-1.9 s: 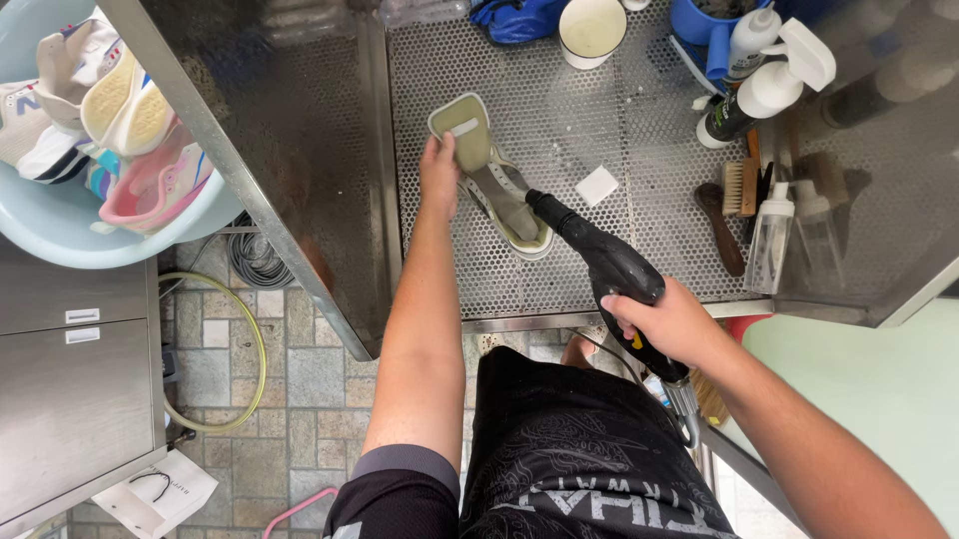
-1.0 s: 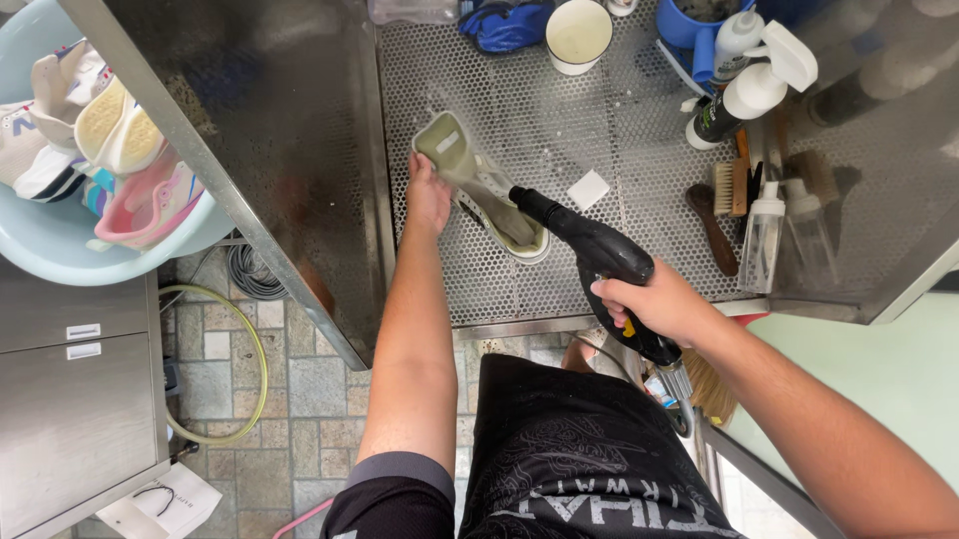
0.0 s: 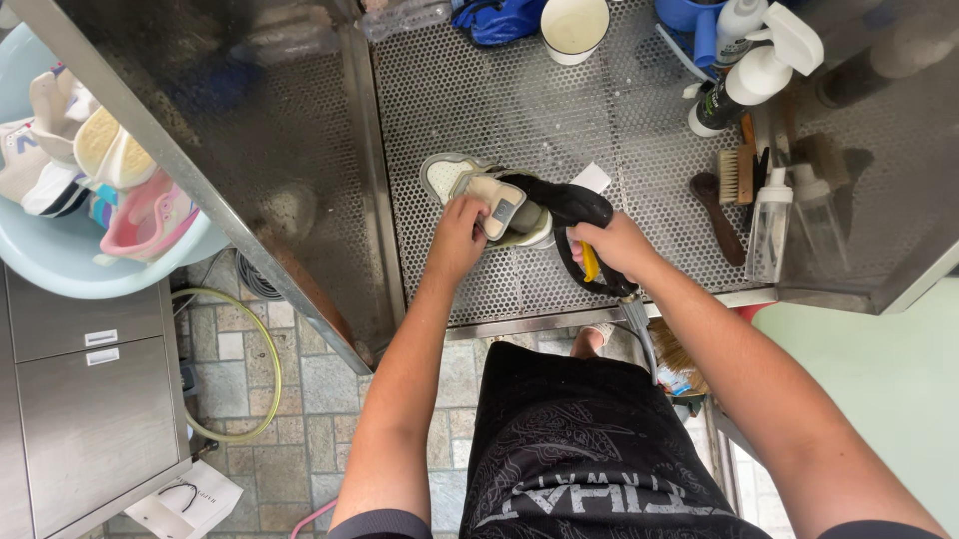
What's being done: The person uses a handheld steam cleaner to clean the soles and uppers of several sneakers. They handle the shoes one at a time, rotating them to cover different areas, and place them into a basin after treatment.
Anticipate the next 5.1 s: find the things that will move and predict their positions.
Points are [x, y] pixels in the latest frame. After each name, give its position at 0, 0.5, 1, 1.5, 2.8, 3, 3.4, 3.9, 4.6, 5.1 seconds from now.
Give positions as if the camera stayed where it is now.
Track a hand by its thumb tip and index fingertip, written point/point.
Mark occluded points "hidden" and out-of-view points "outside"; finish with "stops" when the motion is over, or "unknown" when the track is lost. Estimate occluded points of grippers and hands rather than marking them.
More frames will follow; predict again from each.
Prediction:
black spray gun with yellow trigger: [575, 213] [583, 219] [583, 218] [580, 220] [580, 222] [580, 222] [581, 220] [580, 230] [641, 277] [629, 280]
beige and grey sneaker with brown sole: [485, 201] [494, 206] [491, 211] [488, 214] [484, 220] [482, 222] [482, 221] [483, 220] [492, 218] [493, 219]
left hand: [479, 231]/[482, 212] [510, 233]/[508, 209] [517, 220]/[505, 197] [517, 247]/[518, 190] [511, 254]/[513, 197] [511, 253]/[513, 196] [510, 252]/[512, 195] [511, 252]/[512, 193] [523, 233]/[487, 183] [534, 231]/[487, 182]
right hand: [572, 232]/[573, 241] [583, 243]/[584, 251] [592, 242]/[594, 249] [591, 244]/[602, 246] [583, 245]/[602, 252] [583, 244]/[603, 252] [583, 243]/[599, 249] [585, 258]/[587, 265] [628, 312]/[647, 317] [617, 313]/[627, 319]

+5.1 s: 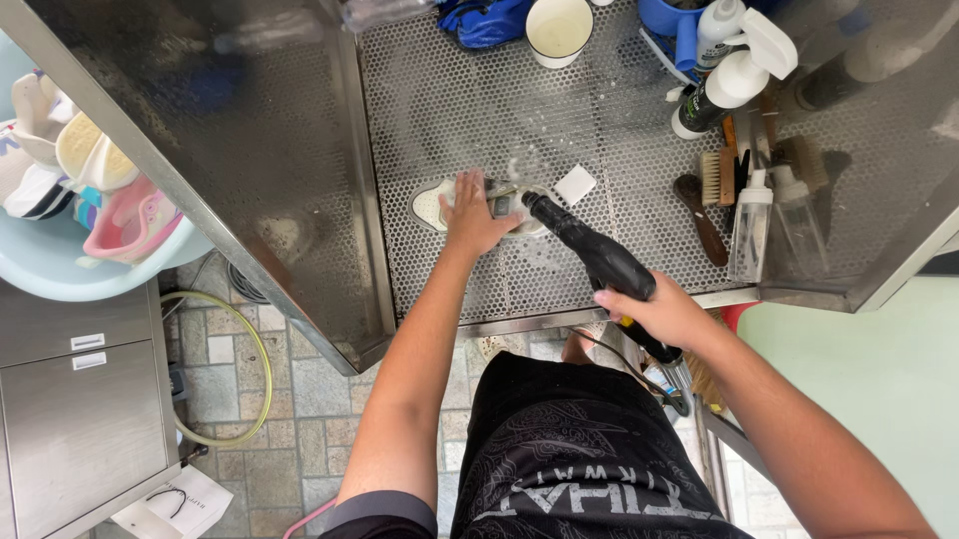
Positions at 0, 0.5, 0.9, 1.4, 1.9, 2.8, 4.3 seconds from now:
black spray gun with yellow trigger: [611, 266] [661, 213] [641, 161] [655, 182] [655, 182] [637, 200] [553, 338]
beige and grey sneaker with brown sole: [482, 207] [490, 213] [488, 207] [478, 242] [467, 309] [422, 280] [401, 278]
left hand: [523, 220]/[478, 171] [493, 246]/[484, 189] [477, 194]/[501, 200] [449, 220]/[495, 211] [455, 258]/[501, 273] [442, 267]/[423, 226] [445, 293]/[421, 233]
right hand: [598, 298]/[608, 305] [649, 231]/[648, 233] [653, 167]/[665, 155] [599, 253]/[629, 192] [521, 310]/[500, 260] [629, 243]/[690, 211] [548, 348]/[562, 364]

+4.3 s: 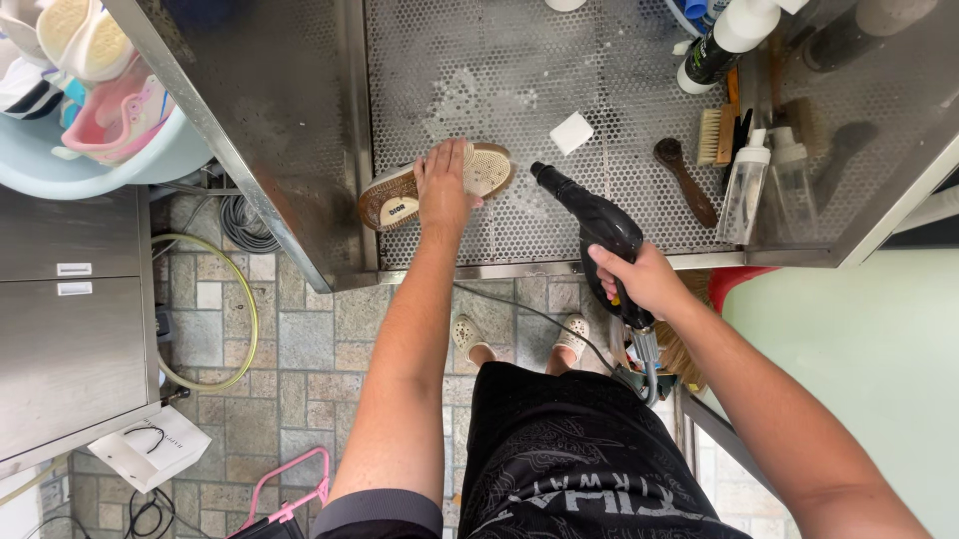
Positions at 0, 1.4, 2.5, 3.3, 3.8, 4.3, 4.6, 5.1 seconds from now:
black spray gun with yellow trigger: [605, 228] [626, 228] [596, 214] [582, 200] [561, 188] [557, 187] [549, 197] [634, 201]
beige and grey sneaker with brown sole: [435, 186] [448, 143] [463, 135] [465, 131] [464, 131] [464, 131] [463, 128] [452, 116]
left hand: [478, 205]/[459, 137] [454, 183]/[418, 113] [445, 184]/[431, 119] [445, 182]/[431, 119] [442, 182]/[428, 120] [443, 182]/[429, 120] [445, 179]/[429, 116] [437, 175]/[403, 116]
right hand: [592, 250]/[604, 269] [607, 261]/[617, 269] [576, 243]/[591, 259] [563, 231]/[578, 245] [546, 218]/[559, 234] [544, 219]/[558, 236] [538, 225]/[549, 238] [613, 232]/[617, 230]

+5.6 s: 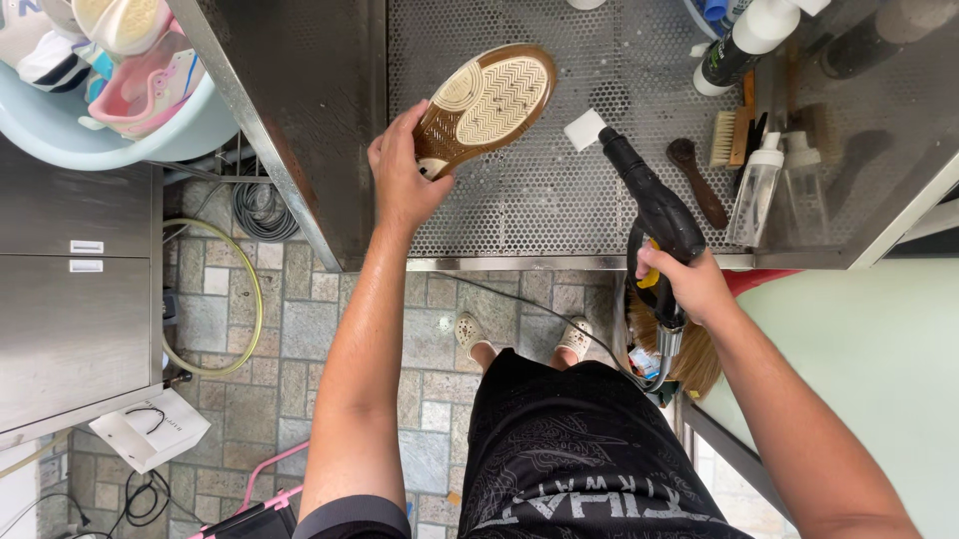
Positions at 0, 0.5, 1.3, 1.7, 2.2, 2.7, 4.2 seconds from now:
black spray gun with yellow trigger: [665, 219] [643, 223] [601, 200] [597, 201] [629, 208] [701, 156] hidden
beige and grey sneaker with brown sole: [479, 112] [474, 164] [475, 163] [476, 163] [475, 165] [489, 157] [89, 178]
left hand: [449, 172]/[421, 104] [453, 209]/[450, 145] [461, 207]/[448, 144] [462, 209]/[448, 147] [451, 220]/[417, 162] [472, 208]/[463, 196] [96, 247]/[118, 232]
right hand: [643, 253]/[643, 253] [627, 256]/[629, 260] [588, 231]/[599, 240] [581, 233]/[592, 242] [611, 240]/[611, 238] [707, 177]/[748, 151] [123, 184]/[129, 176]

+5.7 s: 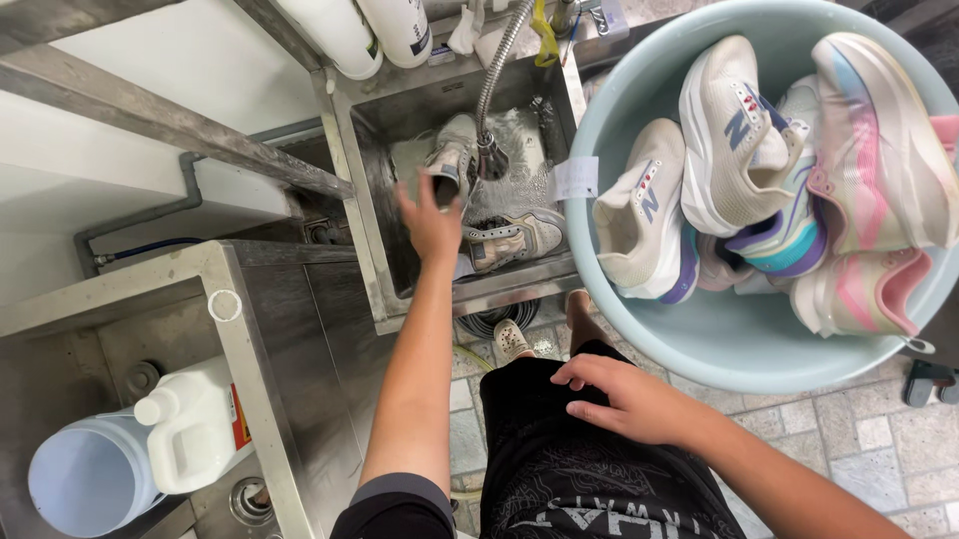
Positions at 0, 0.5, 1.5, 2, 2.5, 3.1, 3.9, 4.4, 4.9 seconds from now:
beige and grey sneaker with brown sole: [451, 162] [504, 143] [515, 194] [515, 128] stops
beige and grey sneaker with brown sole: [512, 240] [512, 240] [514, 251] [498, 264] [506, 241] [519, 243] [508, 236] [522, 231] [522, 231]
chrome faucet handle: [595, 21] [595, 21] [595, 21] [595, 21] [595, 21] [620, 12] [608, 11] stops
left hand: [458, 204]/[421, 172] [475, 200]/[474, 159] [509, 256]/[490, 214] [496, 238]/[488, 213] [496, 242]/[499, 232] [508, 254]/[499, 236] [503, 246]/[493, 232] [742, 172]/[745, 150] [814, 206]/[811, 173]
right hand: [572, 410]/[560, 383] [587, 375]/[572, 348] [599, 364]/[582, 338] [635, 149]/[628, 130] [631, 41]/[635, 22] [631, 44]/[649, 13] outside outside [950, 301]/outside

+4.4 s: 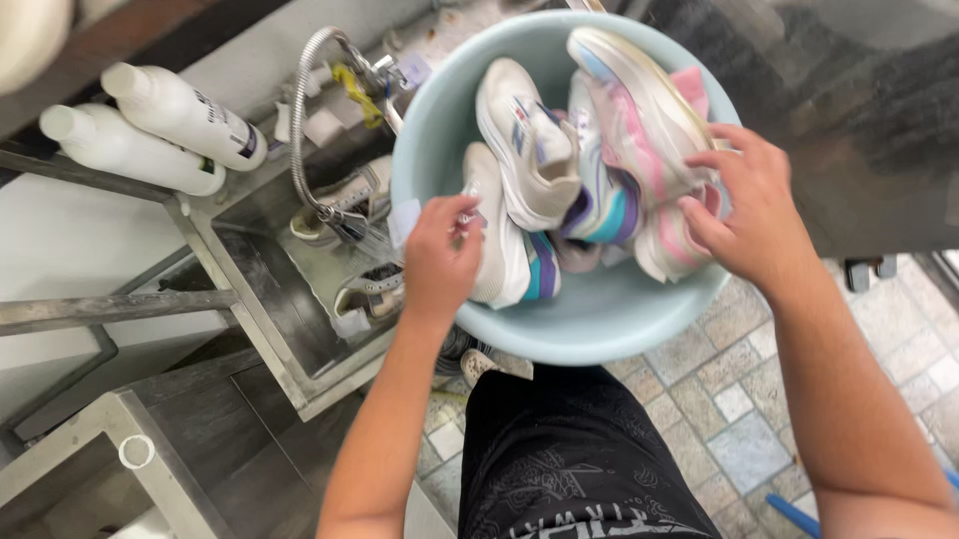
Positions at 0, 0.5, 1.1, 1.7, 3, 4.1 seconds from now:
cream New Balance sneaker with paper tag: [491, 228] [491, 228] [491, 228] [491, 228] [757, 107] [819, 206]
cream New Balance sneaker: [527, 144] [527, 144] [527, 144] [527, 144] [883, 119] [821, 146]
left hand: [475, 222]/[473, 203] [558, 232]/[538, 207] [401, 122]/[409, 122] [401, 27]/[404, 28] [875, 195]/[855, 211] [914, 223]/[893, 189]
right hand: [688, 210]/[694, 166] [683, 290]/[694, 255] [620, 263]/[631, 204] [581, 237]/[598, 169] outside outside

